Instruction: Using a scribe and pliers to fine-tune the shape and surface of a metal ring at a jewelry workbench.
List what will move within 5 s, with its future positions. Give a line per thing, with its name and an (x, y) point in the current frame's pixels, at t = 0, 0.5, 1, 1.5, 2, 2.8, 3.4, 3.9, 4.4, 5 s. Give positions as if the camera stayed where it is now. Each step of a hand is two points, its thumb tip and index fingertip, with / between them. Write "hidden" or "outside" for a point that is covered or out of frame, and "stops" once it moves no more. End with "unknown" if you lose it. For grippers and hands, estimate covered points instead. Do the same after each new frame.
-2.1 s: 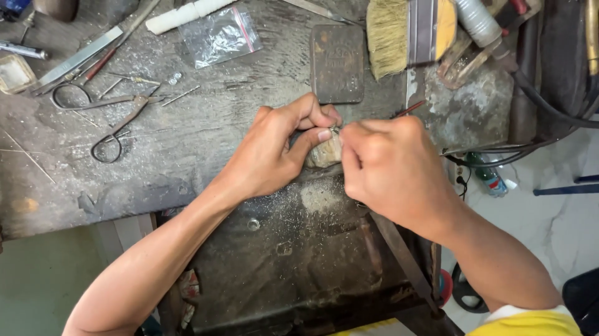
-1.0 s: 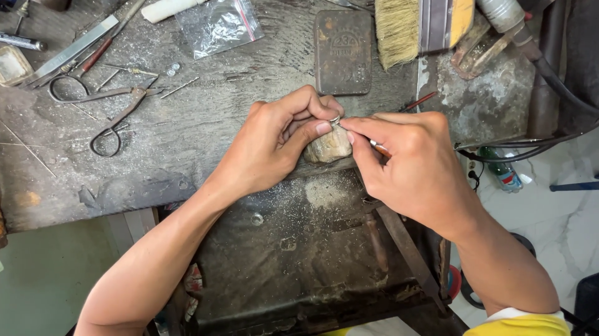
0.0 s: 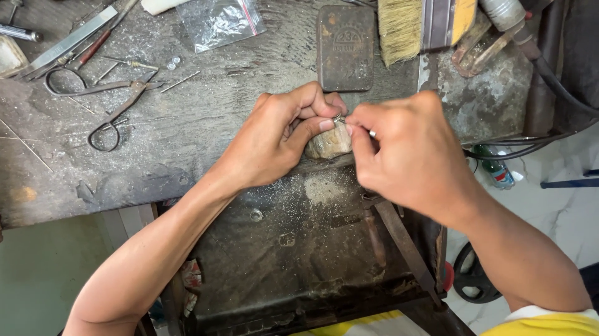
left hand: (328, 121)/(327, 123) (330, 122)/(332, 124) (330, 122)/(325, 125) (330, 122)/(328, 125) (332, 121)/(324, 127) (333, 111)/(340, 113) (328, 108)/(341, 109) (328, 108)/(341, 109) (331, 112)/(341, 109) (337, 116)/(346, 109)
right hand: (356, 124)/(346, 133) (358, 123)/(345, 135) (356, 125)/(343, 130) (359, 123)/(345, 134) (359, 124)/(353, 136) (358, 129)/(347, 117) (355, 127)/(345, 115) (354, 129)/(344, 113) (356, 129)/(345, 115) (360, 129)/(348, 119)

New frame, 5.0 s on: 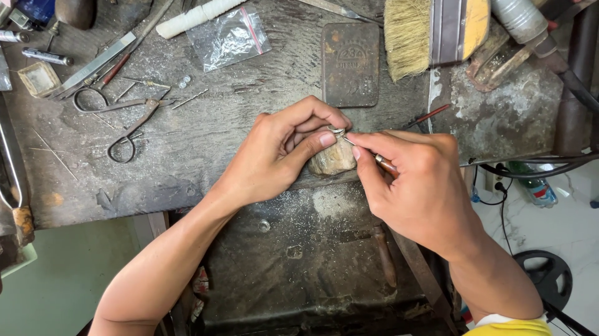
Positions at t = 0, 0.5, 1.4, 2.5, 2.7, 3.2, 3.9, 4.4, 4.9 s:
left hand: (334, 134)/(344, 127) (329, 137)/(327, 142) (328, 137)/(319, 140) (328, 139)/(318, 145) (327, 139)/(317, 145) (329, 140)/(323, 146) (329, 138)/(318, 143) stops
right hand: (358, 147)/(346, 138) (357, 147)/(347, 138) (358, 144)/(352, 146) (358, 143)/(364, 164) (358, 144)/(364, 161) (360, 141)/(351, 157) (358, 142)/(342, 136) stops

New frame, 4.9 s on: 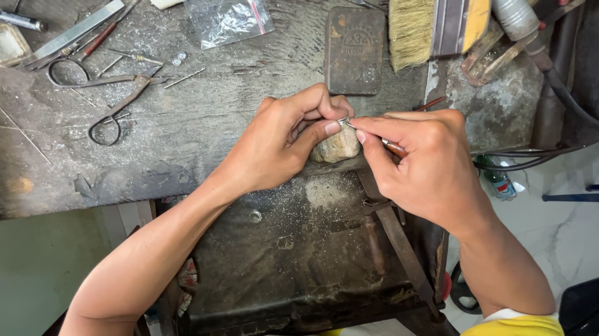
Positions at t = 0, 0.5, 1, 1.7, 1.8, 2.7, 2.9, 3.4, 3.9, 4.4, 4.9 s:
left hand: (337, 126)/(326, 126) (335, 126)/(325, 126) (334, 123)/(328, 128) (333, 125)/(325, 128) (333, 125)/(329, 128) (334, 127)/(325, 130) (333, 127)/(327, 133) (333, 128)/(328, 131) (336, 123)/(331, 125) (336, 121)/(342, 121) (340, 120)/(341, 118)
right hand: (363, 130)/(351, 123) (364, 130)/(351, 122) (363, 128)/(369, 149) (365, 127)/(375, 155) (364, 125)/(361, 141) (363, 126)/(375, 153) (363, 125)/(364, 154) (368, 126)/(355, 149) (365, 135)/(358, 126) (365, 136)/(353, 120) (366, 136)/(353, 118)

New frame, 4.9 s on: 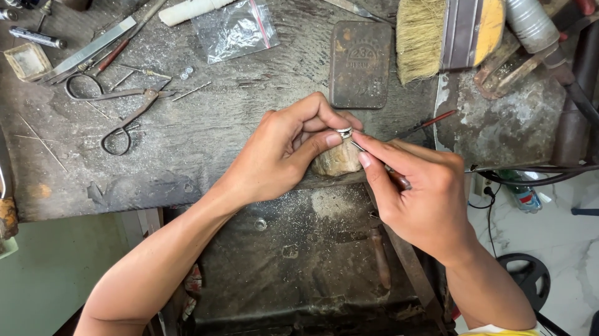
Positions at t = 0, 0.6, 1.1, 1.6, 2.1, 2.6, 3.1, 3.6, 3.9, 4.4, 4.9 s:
wooden-handled scribe: (387, 168) (388, 165) (386, 164) (386, 163) (384, 158) (383, 149) (386, 142) (387, 142) (383, 148) (381, 152) (401, 156)
left hand: (340, 137)/(341, 135) (340, 139)/(331, 144) (340, 140)/(332, 142) (339, 141)/(329, 141) (339, 139)/(326, 140) (339, 140)/(323, 143) (338, 141)/(328, 144) (340, 141)/(327, 145) (339, 142)/(328, 145) (338, 141)/(326, 145) (339, 140)/(334, 141)
right hand: (366, 153)/(354, 134) (367, 149)/(356, 140) (365, 149)/(354, 141) (366, 149)/(353, 140) (368, 148)/(363, 153) (370, 139)/(366, 167) (364, 133)/(373, 160) (362, 132)/(357, 152) (368, 137)/(374, 174) (362, 141)/(358, 163) (375, 144)/(368, 141)

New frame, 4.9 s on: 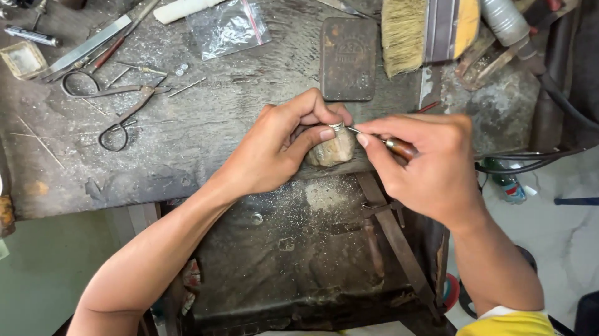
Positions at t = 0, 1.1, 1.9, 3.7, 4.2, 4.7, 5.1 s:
small silver ring: (338, 127) (335, 119) (327, 120) (321, 127) (324, 129) (326, 129) (336, 128)
wooden-handled scribe: (388, 143) (386, 155) (383, 163) outside stops
red-handled pliers: (549, 6) hidden hidden hidden hidden hidden (437, 193)
left hand: (331, 130)/(326, 130) (330, 125)/(335, 105) (331, 131)/(318, 101) (329, 138)/(314, 112) (332, 141)/(321, 113) (332, 143)/(334, 125) (342, 141)/(344, 124)
right hand: (364, 132)/(357, 130) (364, 145)/(358, 131) (360, 149)/(357, 132) unknown

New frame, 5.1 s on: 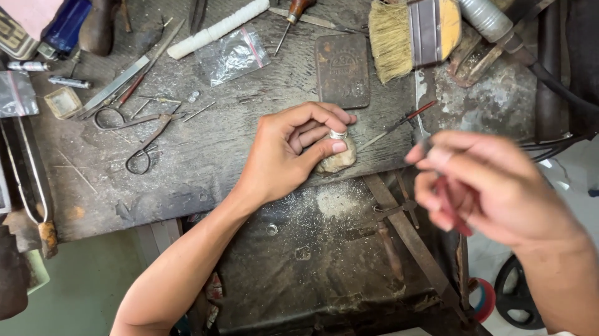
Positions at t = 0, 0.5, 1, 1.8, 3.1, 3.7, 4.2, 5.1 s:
red-handled pliers: (442, 187) (396, 183) (389, 165) (385, 158) (375, 149) (374, 147) (376, 147) (488, 90)
left hand: (345, 146)/(345, 130) (346, 143)/(351, 134) (346, 142)/(348, 136) (342, 139)/(342, 135) (344, 144)/(345, 130) (342, 146)/(343, 132) (343, 146)/(343, 134) (336, 136)/(343, 134)
right hand: (436, 162)/(411, 171) (385, 191)/(356, 175) (388, 166)/(362, 173) (384, 159)/(385, 193) (370, 152)/(376, 183) (367, 147)/(388, 182) (366, 150)/(387, 186) (488, 73)/(463, 126)

